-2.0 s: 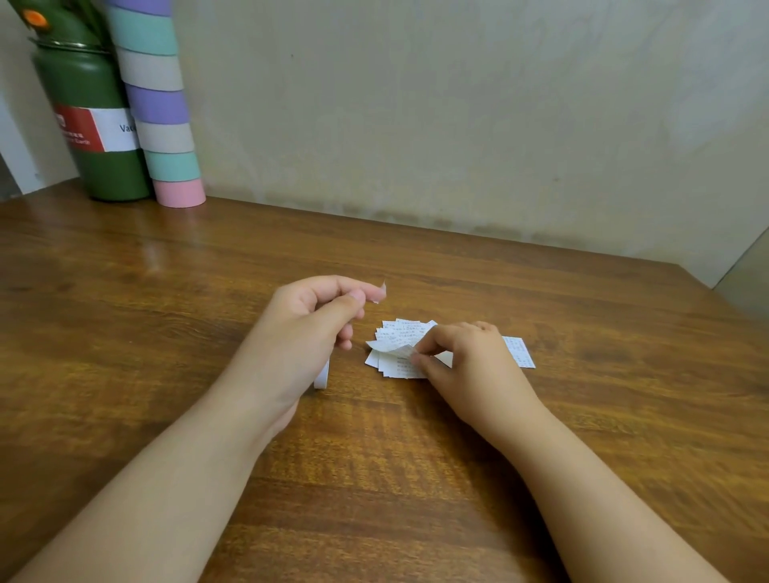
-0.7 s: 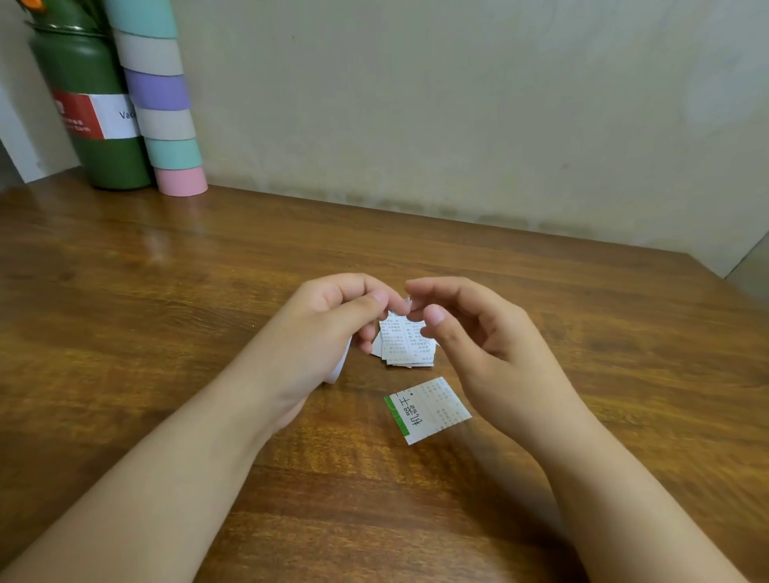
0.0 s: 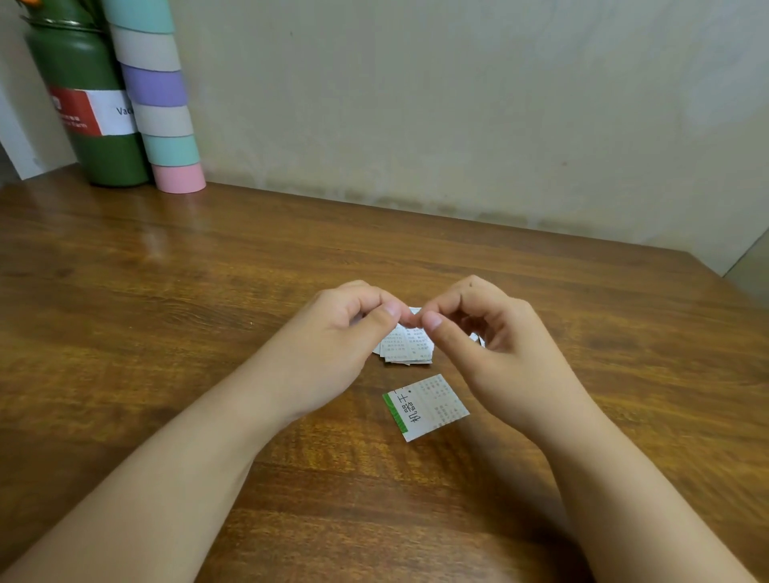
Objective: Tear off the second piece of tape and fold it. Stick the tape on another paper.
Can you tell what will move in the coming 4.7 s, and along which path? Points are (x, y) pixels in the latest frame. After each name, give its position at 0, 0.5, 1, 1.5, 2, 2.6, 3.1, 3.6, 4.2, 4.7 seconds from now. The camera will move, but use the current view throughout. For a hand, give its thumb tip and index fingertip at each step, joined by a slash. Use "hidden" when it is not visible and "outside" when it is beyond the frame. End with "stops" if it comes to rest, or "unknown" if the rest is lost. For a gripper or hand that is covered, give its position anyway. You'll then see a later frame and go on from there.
thin white tape roll: (338, 327) (340, 308) (193, 373) (234, 380) stops
small piece of tape: (416, 317) (432, 308) (428, 328) (428, 329) (433, 375) (423, 401) (417, 408) hidden hidden hidden
left hand: (398, 300)/(425, 320) (345, 315)/(390, 272) (282, 344)/(311, 281) (297, 358)/(325, 346) (361, 371)/(374, 355) (397, 435)/(410, 415) (405, 446)/(414, 428) (408, 448)/(416, 425) (416, 450)/(418, 425) (416, 450)/(417, 421)
right hand: (420, 316)/(415, 329) (457, 280)/(433, 317) (446, 295)/(426, 337) (444, 298)/(422, 336) (460, 366)/(433, 383) (450, 389)/(417, 409) (450, 393)/(415, 417) (448, 392)/(420, 416) (451, 388)/(422, 413) (465, 380)/(433, 397)

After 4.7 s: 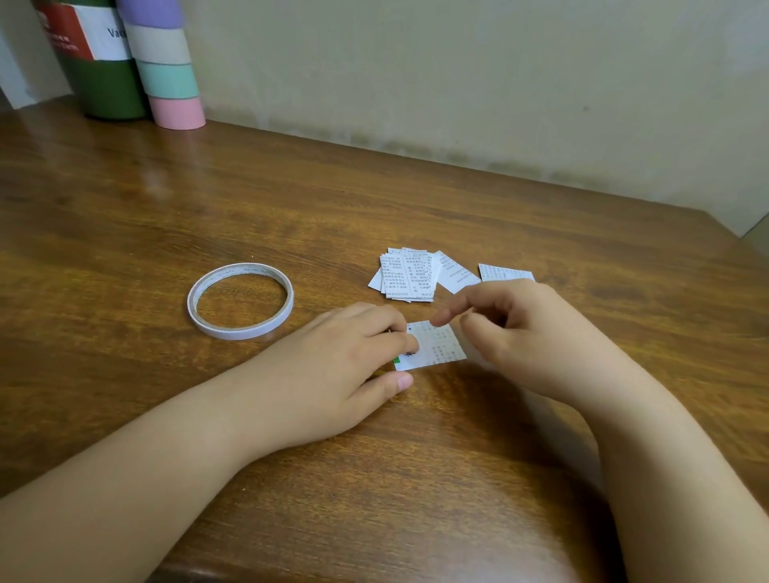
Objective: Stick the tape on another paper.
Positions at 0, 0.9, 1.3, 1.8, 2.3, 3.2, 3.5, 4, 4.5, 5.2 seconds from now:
white printed paper slip: (407, 274) (407, 274) (407, 274) (407, 274) (401, 265) (424, 335) (421, 337) stops
left hand: (413, 373)/(416, 353) (398, 371)/(414, 355) (395, 369)/(410, 355) (387, 356)/(394, 360) (377, 349)/(387, 357) (379, 355)/(392, 359) (380, 357)/(391, 362) (380, 358)/(390, 358) (381, 358)/(396, 354) (381, 352)/(390, 358)
right hand: (466, 313)/(432, 327) (463, 334)/(421, 341) (460, 330)/(436, 344) (408, 284)/(403, 248) (421, 264)/(414, 262) (440, 315)/(447, 332) stops

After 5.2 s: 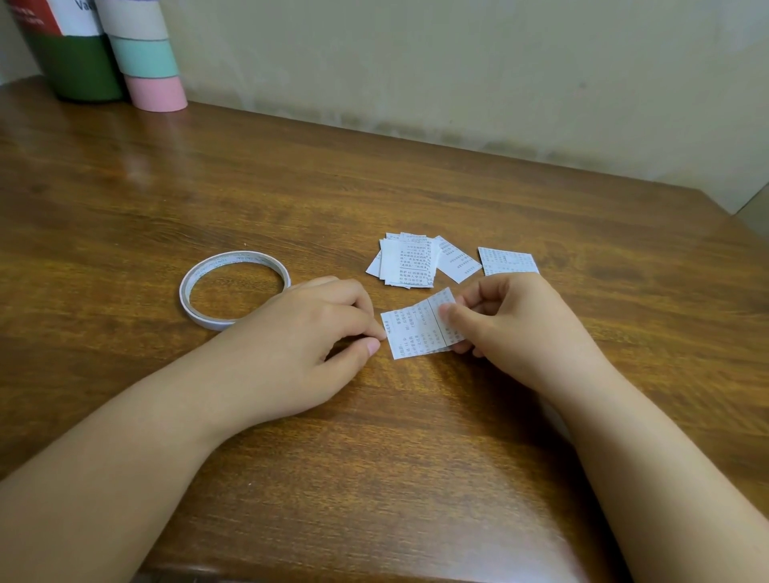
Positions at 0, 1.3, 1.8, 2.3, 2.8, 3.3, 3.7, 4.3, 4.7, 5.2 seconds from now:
white printed paper slip: (421, 325) (421, 325) (426, 326) (425, 328) (424, 328) (428, 305) (469, 234) (459, 246) stops
left hand: (385, 339)/(393, 345) (384, 339)/(396, 338) (389, 343)/(406, 340) (391, 346)/(405, 340) (392, 344)/(406, 339) (384, 316)/(402, 310) (441, 235)/(440, 240) (429, 240)/(434, 261) (434, 239)/(435, 262) (429, 245)/(440, 265)
right hand: (442, 304)/(449, 321) (444, 305)/(450, 321) (456, 298)/(469, 325) (453, 313)/(468, 336) (445, 319)/(462, 328) (445, 295)/(463, 310) (491, 242)/(501, 250) (481, 249)/(501, 263) (479, 249)/(507, 263) (476, 252)/(509, 263)

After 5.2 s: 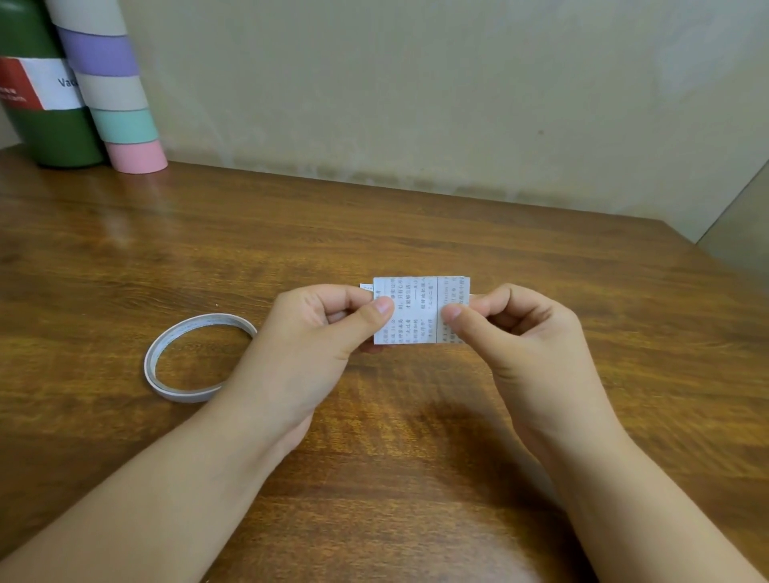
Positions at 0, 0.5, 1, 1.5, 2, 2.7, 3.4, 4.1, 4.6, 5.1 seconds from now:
white printed paper slip: (421, 310) (421, 310) (419, 309) (422, 317) (416, 314) (412, 385) (399, 399) stops
left hand: (393, 305)/(404, 325) (393, 304)/(401, 322) (391, 302)/(402, 320) (417, 325)/(425, 300) (390, 307)/(394, 319) (389, 367)/(378, 381) (405, 367)/(386, 362) stops
right hand: (439, 310)/(469, 322) (441, 306)/(465, 322) (440, 307)/(464, 310) (457, 304)/(441, 314) (446, 301)/(455, 340) (423, 358)/(461, 382) (397, 382)/(418, 391) (413, 360)/(430, 370) (401, 373)/(422, 386) (400, 377)/(426, 387)

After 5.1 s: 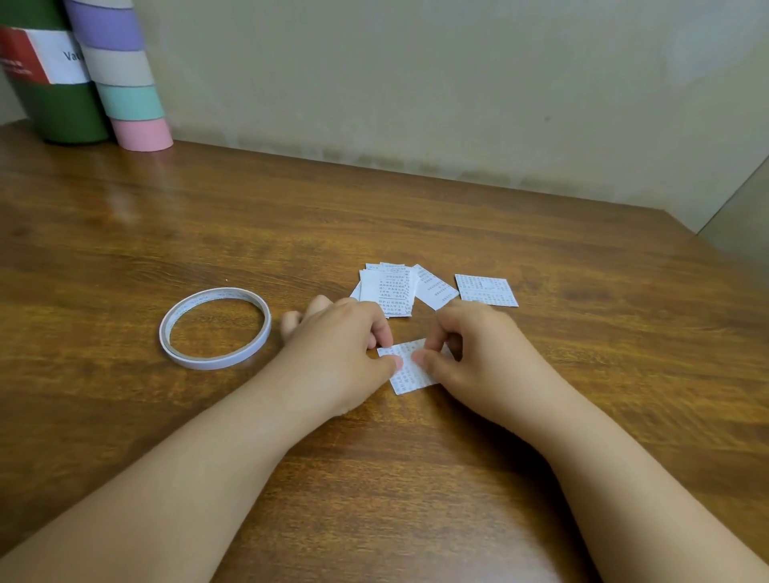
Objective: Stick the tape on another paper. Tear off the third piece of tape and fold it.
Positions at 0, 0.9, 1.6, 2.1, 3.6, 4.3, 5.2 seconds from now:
thin white tape roll: (215, 328) (215, 328) (215, 328) (215, 328) (383, 245) (381, 257) (330, 288)
white printed paper slip: (410, 365) (420, 359) (499, 279) (491, 269) stops
left hand: (411, 339)/(393, 335) (408, 331)/(396, 324) (378, 308)/(374, 309) (367, 296)/(360, 293) (380, 276)/(392, 270) (383, 276)/(388, 289) (380, 279)/(367, 289)
right hand: (406, 352)/(431, 360) (413, 370)/(430, 350) (483, 284)/(506, 270) (434, 273)/(428, 253) (403, 260)/(399, 230) (396, 267)/(422, 203) (382, 279)/(382, 283)

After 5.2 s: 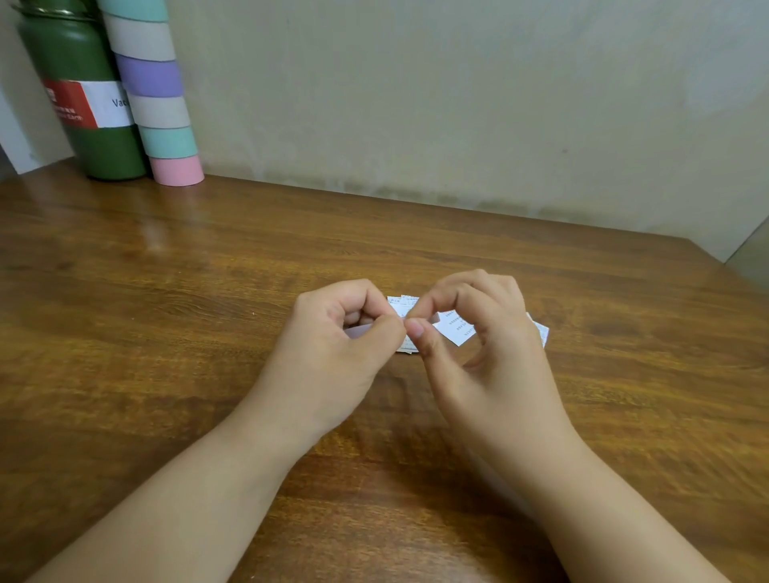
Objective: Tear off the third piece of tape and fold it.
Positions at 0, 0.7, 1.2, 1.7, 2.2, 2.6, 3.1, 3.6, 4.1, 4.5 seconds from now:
thin white tape roll: (358, 331) (390, 316) (367, 323) (337, 331) (342, 343) (337, 349) (334, 359) (332, 355) (335, 309) (334, 309)
small piece of tape: (404, 321) (447, 273) (427, 287) (408, 263) (398, 270) (389, 285) (392, 296) (409, 285) (438, 296) (440, 301)
left hand: (408, 324)/(393, 331) (384, 290)/(396, 307) (412, 358)/(475, 373) (393, 332)/(433, 275) (388, 307)/(423, 283) (390, 309)/(423, 299) (405, 307)/(416, 316) (387, 301)/(424, 282) (430, 335)/(462, 299) (437, 359)/(464, 297)
right hand: (408, 321)/(409, 326) (451, 292)/(442, 274) (433, 304)/(417, 290) (442, 337)/(394, 269) (440, 344)/(387, 277) (439, 336)/(382, 286) (451, 330)/(392, 288) (443, 306)/(428, 294) (445, 308)/(443, 305) (445, 314)/(441, 310)

